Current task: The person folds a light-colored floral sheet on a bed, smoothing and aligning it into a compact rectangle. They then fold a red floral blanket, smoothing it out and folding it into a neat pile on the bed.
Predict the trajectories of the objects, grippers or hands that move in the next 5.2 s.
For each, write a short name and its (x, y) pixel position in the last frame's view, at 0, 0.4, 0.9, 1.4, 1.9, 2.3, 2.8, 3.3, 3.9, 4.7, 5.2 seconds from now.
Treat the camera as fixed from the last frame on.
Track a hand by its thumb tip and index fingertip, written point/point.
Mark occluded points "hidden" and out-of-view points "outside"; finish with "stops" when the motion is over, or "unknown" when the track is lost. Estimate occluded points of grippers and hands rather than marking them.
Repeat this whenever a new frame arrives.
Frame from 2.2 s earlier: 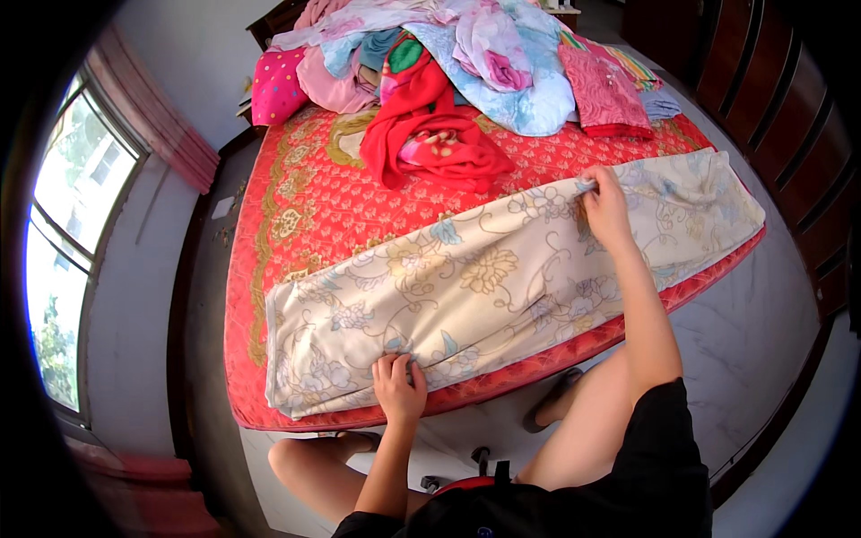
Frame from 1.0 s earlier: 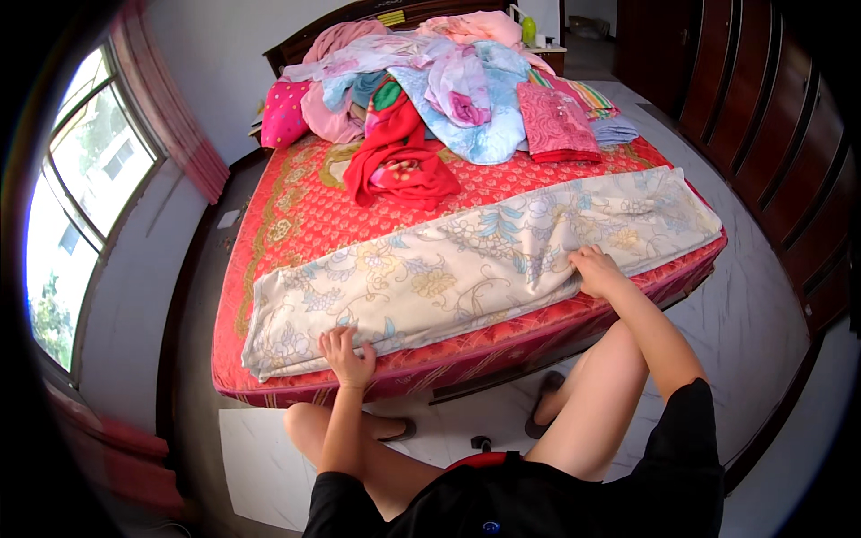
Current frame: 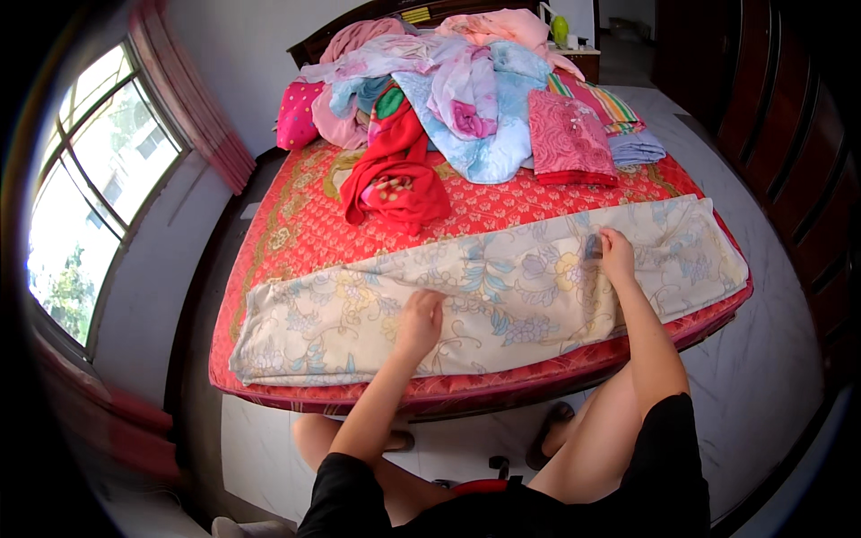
cream floral sheet: (484, 296) (505, 298) (513, 290) (536, 292) (538, 287) (483, 301) (454, 312) (468, 307) (468, 308) (499, 297) (529, 290)
left hand: (440, 307)/(443, 301) (457, 285)/(448, 272) (449, 258)/(440, 235) (536, 357)/(533, 323) (534, 355)/(537, 324) (460, 376)/(460, 349) (408, 371)/(406, 367) (450, 372)/(447, 366) (438, 382)/(433, 371) (462, 378)/(458, 358) (466, 374)/(460, 380)
right hand: (598, 237)/(598, 229) (620, 274)/(623, 264) (606, 233)/(612, 202) (680, 284)/(688, 288) (708, 287)/(713, 279) (530, 340)/(527, 322) (501, 295)/(501, 296) (496, 286)/(496, 284) (517, 343)/(510, 335) (578, 335)/(577, 325) (607, 328)/(602, 325)

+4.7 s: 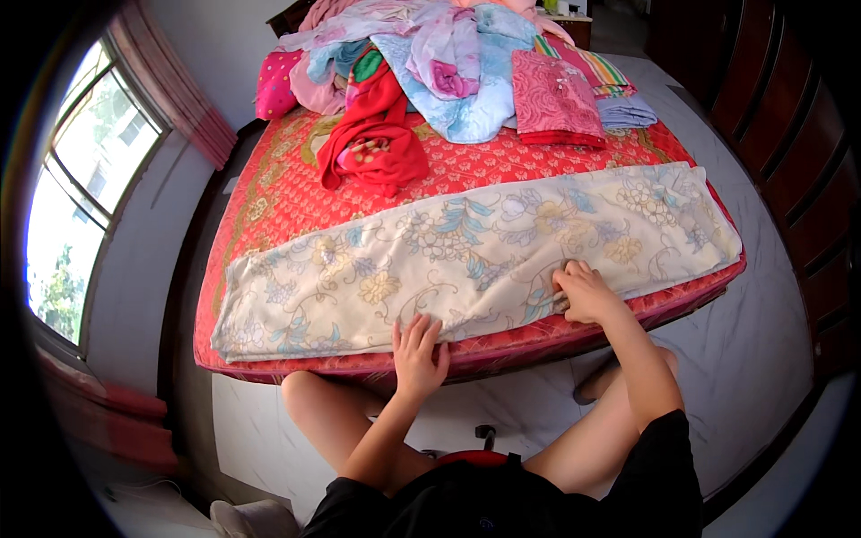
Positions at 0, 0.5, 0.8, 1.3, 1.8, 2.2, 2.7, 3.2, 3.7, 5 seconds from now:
cream floral sheet: (478, 258) (510, 251) (527, 248) (564, 240) (563, 238) (592, 231) (594, 233) (615, 231) (622, 233) (614, 232)
left hand: (440, 345)/(435, 323) (444, 341)/(438, 347) (434, 333)/(430, 344) (602, 279)/(586, 256) (616, 278)/(601, 249) (610, 288)/(596, 262) (632, 249)/(626, 224) (635, 249)/(626, 225) (655, 238)/(642, 216) (657, 172)/(653, 165)
right hand: (563, 301)/(562, 290) (594, 294)/(588, 290) (614, 294)/(610, 295) (678, 195)/(689, 183) (711, 211)/(713, 207) (697, 187)/(701, 181) (692, 180)/(691, 180) (707, 224)/(705, 224) stops

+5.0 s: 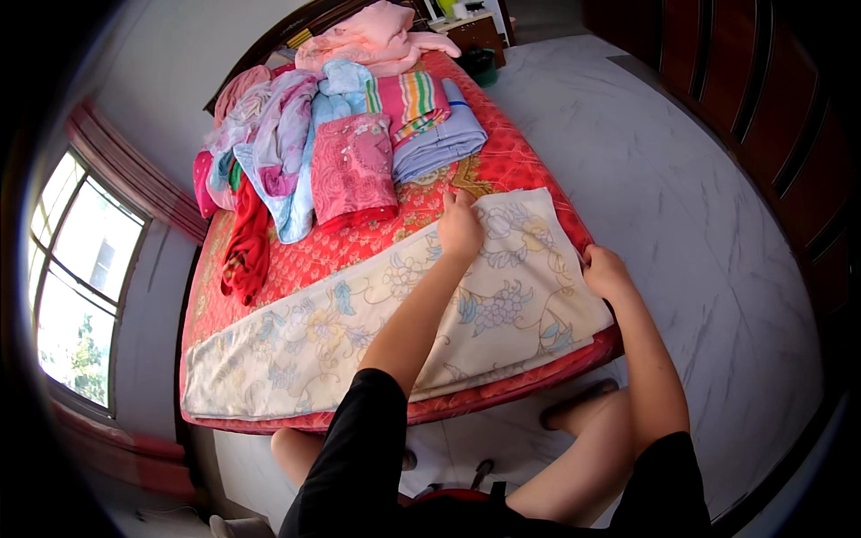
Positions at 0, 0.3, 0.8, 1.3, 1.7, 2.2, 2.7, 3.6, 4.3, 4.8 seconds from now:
cream floral sheet: (390, 323) (393, 322) (379, 332) (368, 340) (372, 334) (370, 324) (292, 360) (280, 365) (266, 368) (350, 335)
left hand: (479, 216)/(473, 207) (516, 254)/(502, 225) (422, 396)/(403, 363) (448, 407)/(438, 372) (556, 375)/(562, 335) (552, 416)/(546, 369) (373, 419)/(358, 401) (404, 405)/(375, 382) (341, 394)/(359, 389) (359, 408)/(365, 406)
right hand: (585, 264)/(586, 262) (581, 250)/(587, 260) (593, 266)/(603, 262) (541, 321)/(553, 283) (576, 314)/(602, 297) (573, 297)/(594, 282) (367, 354)/(366, 324) (357, 343)/(364, 315) (342, 358)/(344, 324) (517, 258)/(507, 232)

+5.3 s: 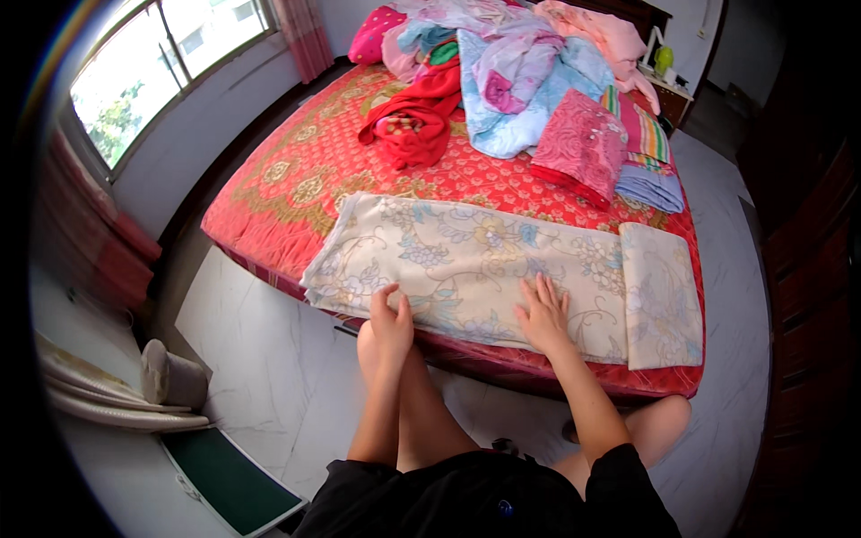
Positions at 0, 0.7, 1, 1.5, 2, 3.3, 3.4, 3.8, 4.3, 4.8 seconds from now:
cream floral sheet: (504, 276) (476, 268) (460, 269) (479, 270) (481, 272) (557, 287) (560, 288) (574, 287) (636, 295) (618, 290)
left hand: (402, 299)/(394, 289) (319, 252)/(311, 256) (317, 173)/(317, 180) (338, 305)/(339, 300) (299, 292)/(300, 296) (472, 336)/(470, 322) (465, 330)/(461, 317) (437, 286)/(425, 264) (633, 342)/(639, 308) (614, 296)/(616, 267)
right hand: (520, 306)/(530, 280) (471, 319)/(461, 299) (481, 276)/(482, 253) (445, 332)/(437, 306) (433, 332)/(427, 313) (513, 348)/(527, 321) (512, 347)/(527, 319) (486, 361)/(498, 331) (655, 363)/(660, 355) (676, 341)/(690, 338)

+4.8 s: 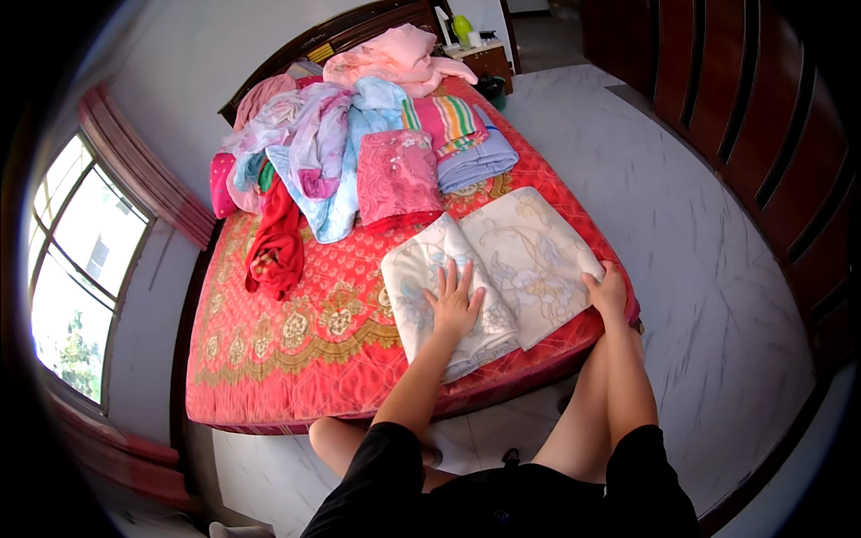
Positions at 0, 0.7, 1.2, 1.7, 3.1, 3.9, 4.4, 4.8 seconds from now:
cream floral sheet: (487, 280) (487, 279) (486, 277) (493, 278) (495, 274) (418, 302) (437, 301) (429, 301)
left hand: (483, 289)/(470, 263) (392, 295)/(377, 276) (481, 279)/(473, 259) (470, 279)/(462, 256) (530, 365)/(521, 329) (462, 451)/(479, 432) (429, 265)/(423, 246) (427, 285)/(411, 262)
right hand: (583, 278)/(600, 263) (439, 302)/(432, 274) (498, 310)/(493, 295) (527, 332)/(516, 306) (592, 269)/(603, 259) (409, 386)/(407, 382) (443, 339)/(438, 310) (456, 336)/(473, 296)

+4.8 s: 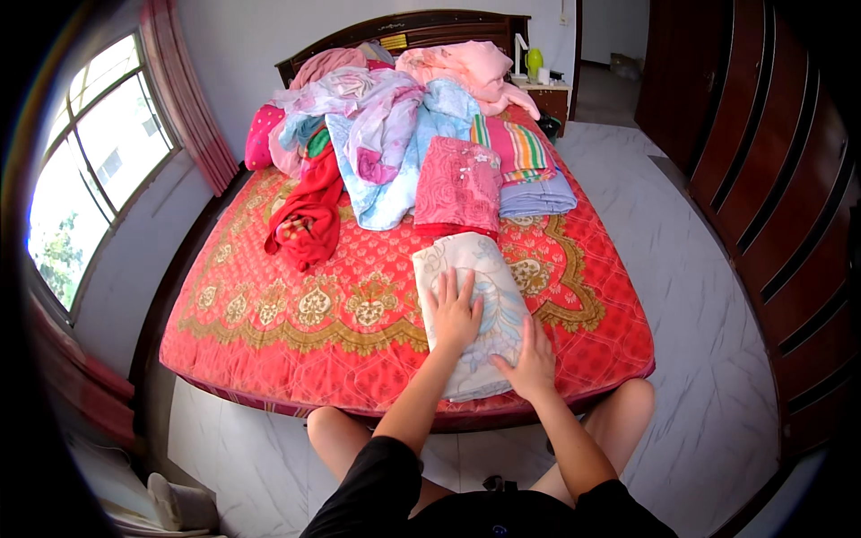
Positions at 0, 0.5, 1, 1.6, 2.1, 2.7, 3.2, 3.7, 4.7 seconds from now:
cream floral sheet: (474, 315) (482, 312) (510, 187) (503, 150) stops
red floral blanket: (307, 213) (307, 213) (307, 213) (307, 213) (307, 213) (315, 212) (325, 267) (351, 276) (343, 323)
left hand: (480, 299)/(471, 273) (465, 369)/(470, 373) (485, 240)/(481, 230) (430, 351)/(425, 334) (381, 339)/(373, 325) (334, 319)/(326, 312) (351, 326)/(334, 308) (329, 336)/(320, 322) (300, 341)/(307, 331)
right hand: (498, 356)/(524, 322) (527, 364)/(534, 356) (546, 256)/(553, 245) (476, 340)/(480, 323) (397, 343)/(396, 320) (337, 263)/(342, 257) (356, 402)/(351, 393) (347, 289)/(345, 276) (317, 297)/(319, 288)

